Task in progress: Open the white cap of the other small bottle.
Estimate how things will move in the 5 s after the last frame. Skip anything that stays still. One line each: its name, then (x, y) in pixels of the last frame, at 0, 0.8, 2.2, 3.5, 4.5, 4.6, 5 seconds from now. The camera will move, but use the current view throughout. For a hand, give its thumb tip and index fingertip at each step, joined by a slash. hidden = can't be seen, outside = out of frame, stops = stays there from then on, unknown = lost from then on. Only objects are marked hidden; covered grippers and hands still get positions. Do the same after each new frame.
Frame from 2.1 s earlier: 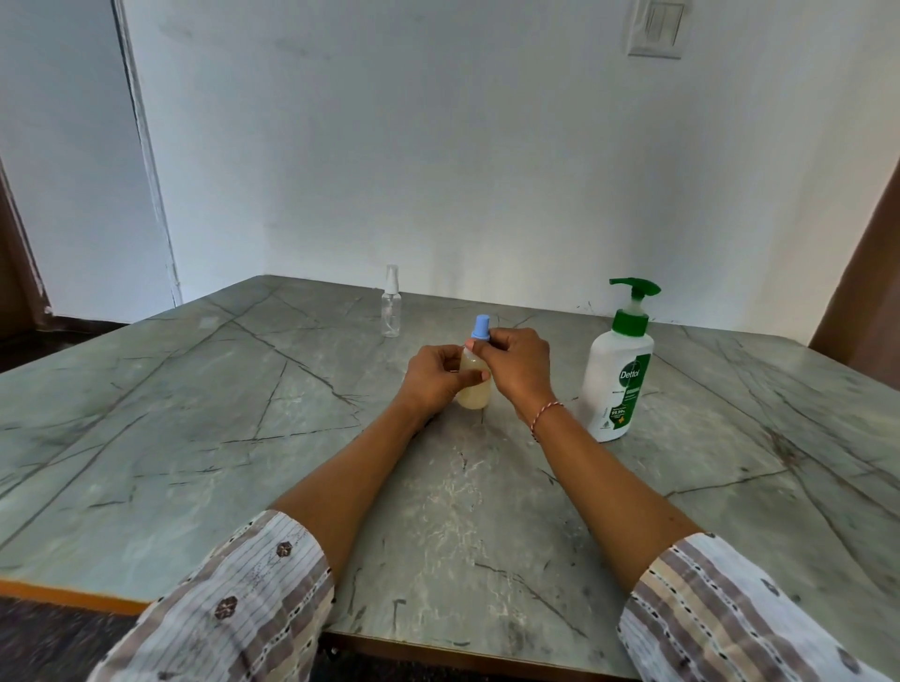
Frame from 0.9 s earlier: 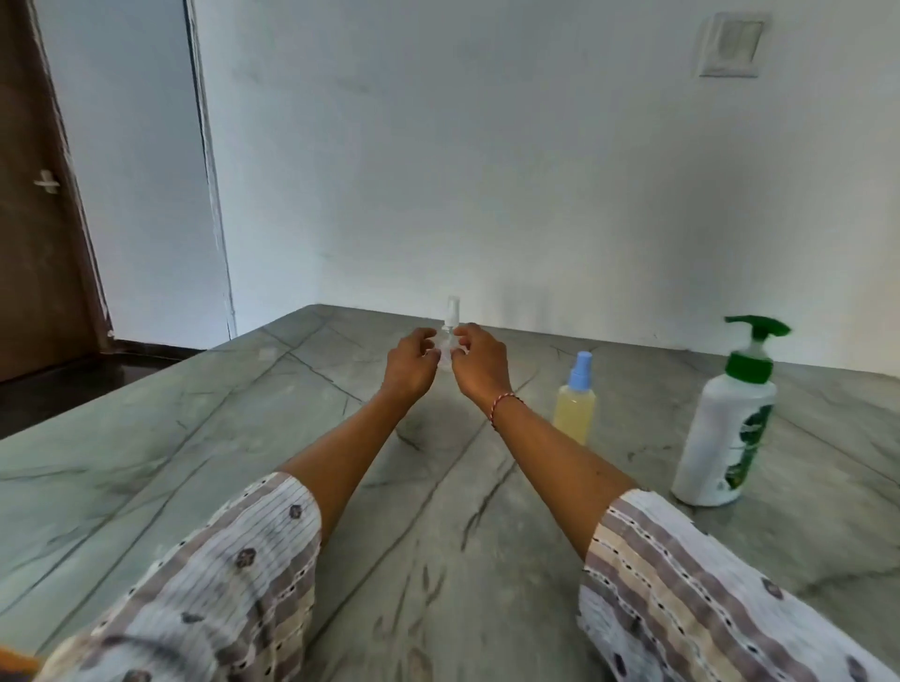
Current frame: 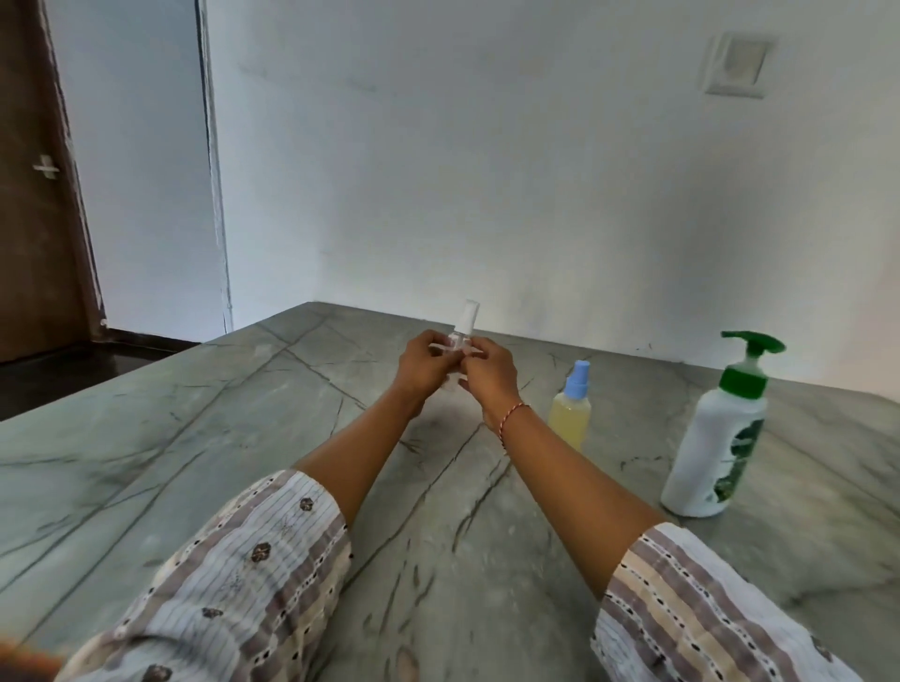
small clear bottle: (454, 360) (533, 440) (514, 436) (519, 447) (496, 417) (502, 420) (593, 426)
white spray cap with tube: (465, 321) (556, 384) (565, 423) (604, 376) (530, 458) (535, 464) (496, 446)
left hand: (463, 351)/(455, 346) (550, 433)/(544, 421) (539, 451)/(534, 422) (535, 425)/(546, 428) (499, 404)/(505, 394) (506, 408)/(513, 399) (606, 415)/(611, 401)
right hand: (464, 360)/(455, 341) (534, 383)/(533, 404) (536, 404)/(549, 412) (585, 380)/(595, 355) (523, 447)/(525, 438) (534, 438)/(532, 432) (637, 396)/(638, 382)

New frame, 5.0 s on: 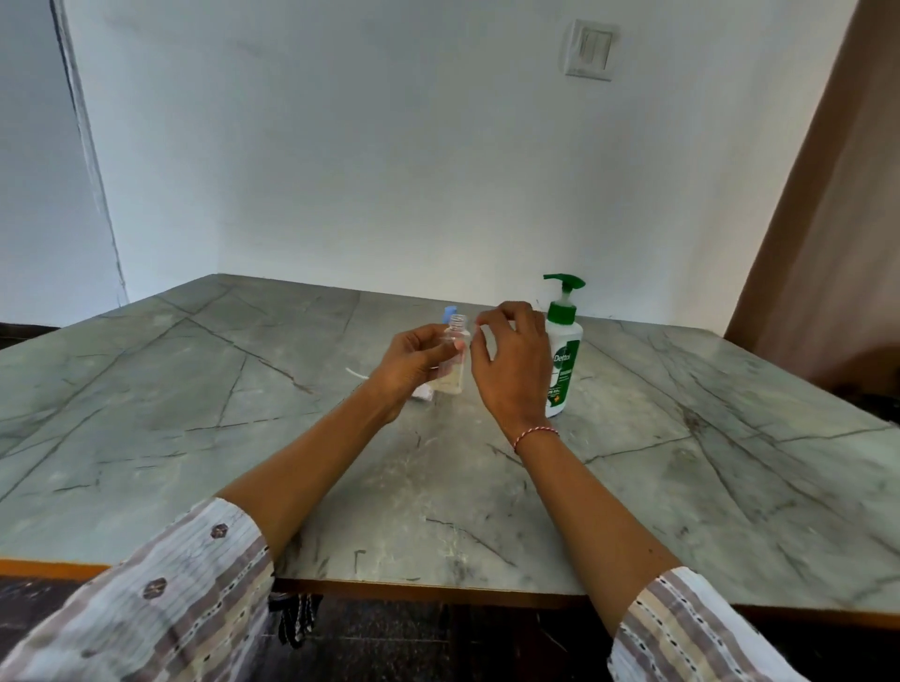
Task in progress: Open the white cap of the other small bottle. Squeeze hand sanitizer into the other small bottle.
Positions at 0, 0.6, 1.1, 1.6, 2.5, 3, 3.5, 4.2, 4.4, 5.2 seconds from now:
small clear bottle: (451, 354) (476, 334) (473, 325) (478, 321) (470, 322) stops
white Dettol bottle with green pump: (558, 357) (521, 366) (510, 371) (504, 370) (497, 370) stops
left hand: (460, 345)/(467, 335) (484, 315)/(494, 314) (475, 302)/(494, 305) (485, 302)/(501, 299) (470, 299)/(488, 294) (464, 302)/(480, 298) stops
right hand: (480, 328)/(483, 318) (523, 313)/(542, 258) (545, 259)/(500, 285) (523, 264)/(497, 302) (516, 257)/(497, 285) (511, 271)/(502, 288) (519, 263)/(504, 287) (517, 271)/(506, 284) (514, 264)/(507, 283) (516, 272)/(510, 283)

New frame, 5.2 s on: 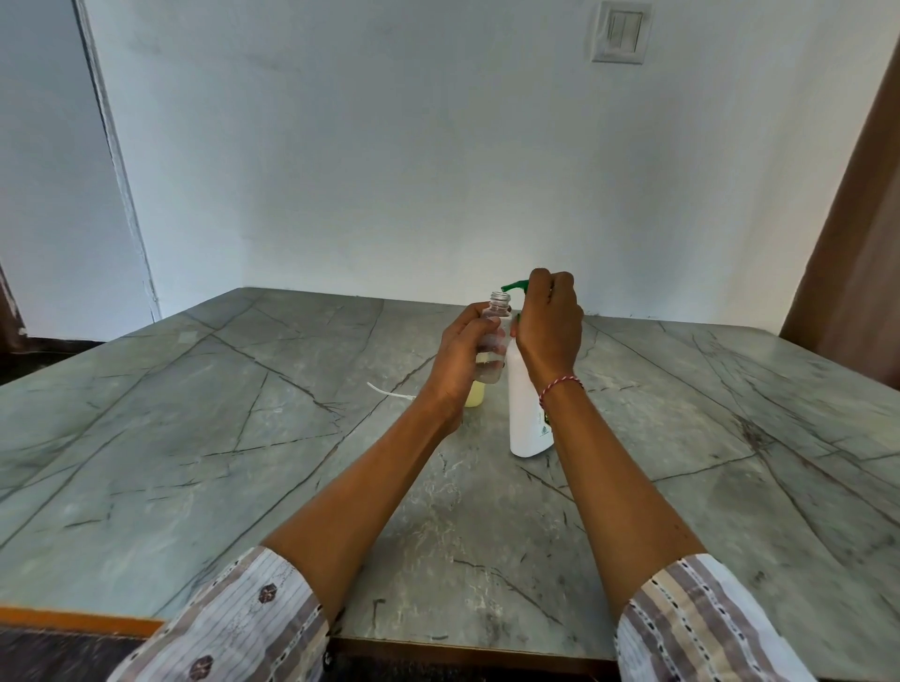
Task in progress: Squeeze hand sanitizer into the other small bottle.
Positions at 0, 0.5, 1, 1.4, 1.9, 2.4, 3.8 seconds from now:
right hand: (546, 276)/(539, 288) (543, 265)/(533, 286) (542, 275)/(533, 285) (543, 258)/(533, 288) (543, 275)/(537, 285) stops

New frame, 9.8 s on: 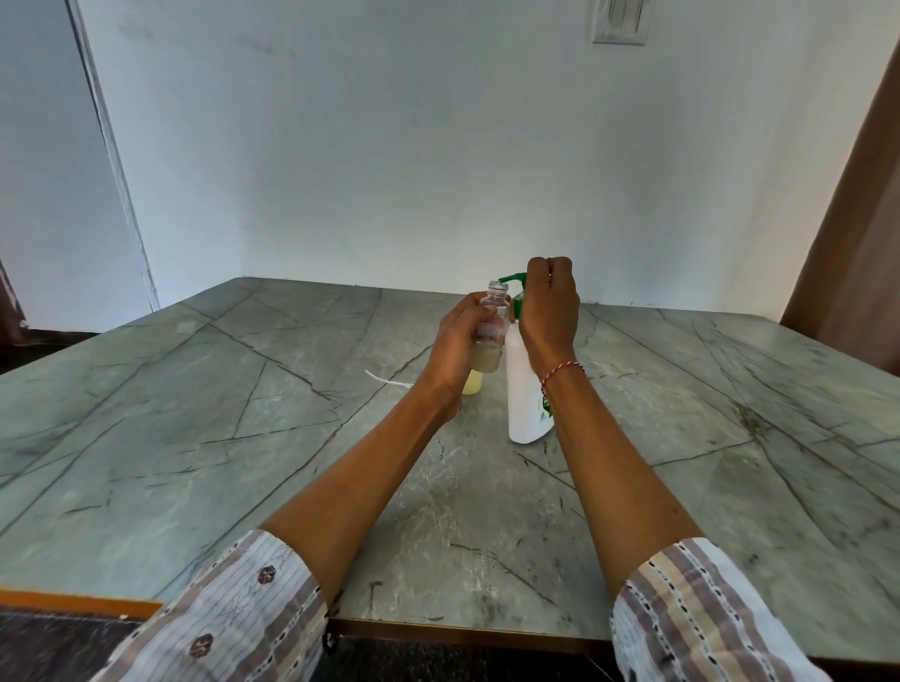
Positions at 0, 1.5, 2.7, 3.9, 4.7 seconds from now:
right hand: (538, 263)/(534, 274) (544, 244)/(527, 272) (539, 257)/(530, 273) stops

